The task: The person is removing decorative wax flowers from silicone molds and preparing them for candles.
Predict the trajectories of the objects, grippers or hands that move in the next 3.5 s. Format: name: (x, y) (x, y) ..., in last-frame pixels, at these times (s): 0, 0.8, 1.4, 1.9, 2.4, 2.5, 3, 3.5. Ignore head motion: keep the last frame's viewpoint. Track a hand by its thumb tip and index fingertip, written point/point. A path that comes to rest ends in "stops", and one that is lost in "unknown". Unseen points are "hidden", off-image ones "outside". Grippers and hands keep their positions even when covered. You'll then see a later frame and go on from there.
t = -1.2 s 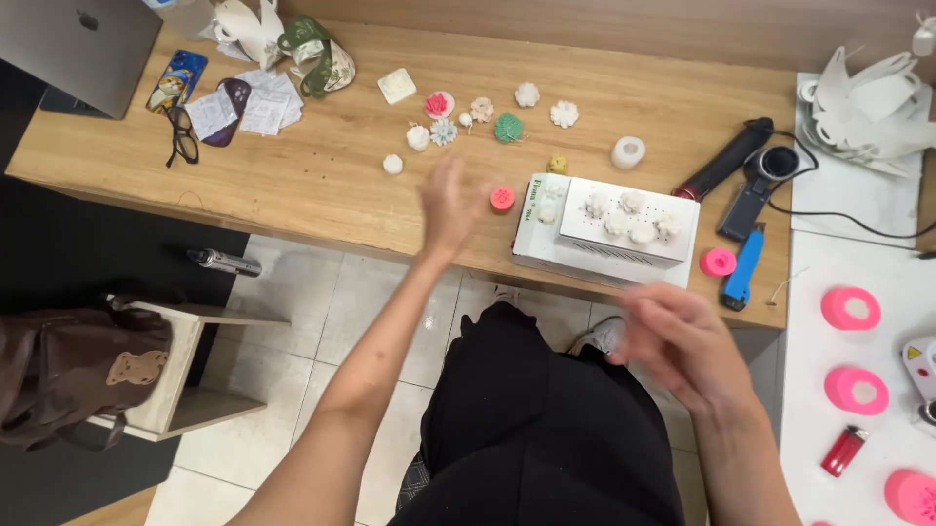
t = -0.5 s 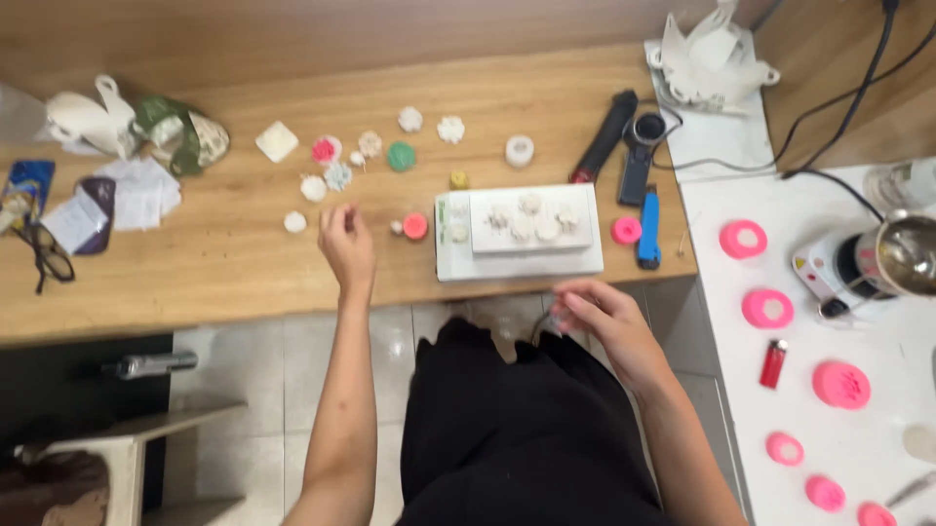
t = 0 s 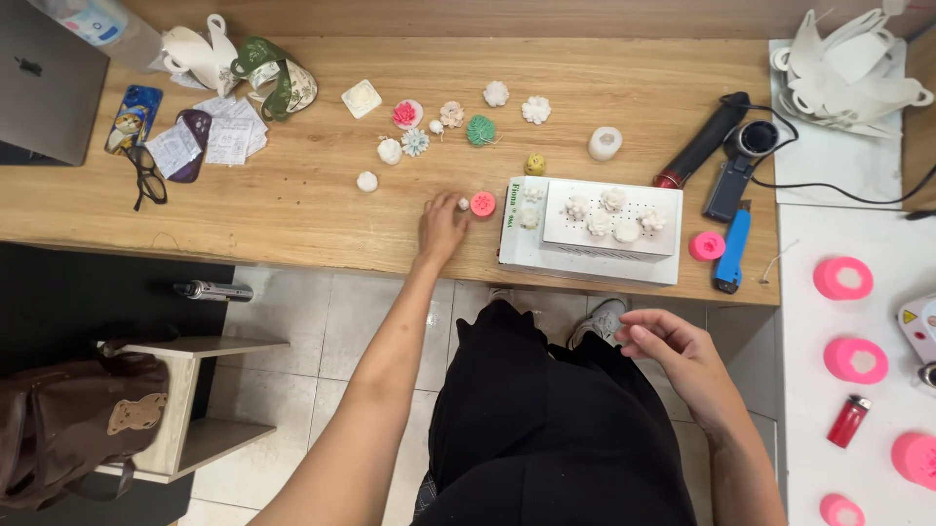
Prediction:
left hand: (467, 219)/(457, 193) (684, 342)/(698, 297) (599, 300)/(594, 286) (683, 232)/(773, 207) (565, 302)/(563, 237) (531, 364)/(542, 322) (480, 326)/(483, 342) (475, 326)/(473, 339)
right hand: (636, 326)/(621, 317) (834, 315)/(827, 293) (828, 230)/(795, 215) (682, 199)/(637, 181) (724, 407)/(655, 343) (689, 434)/(653, 392) (669, 405)/(654, 403) (687, 399)/(685, 396)

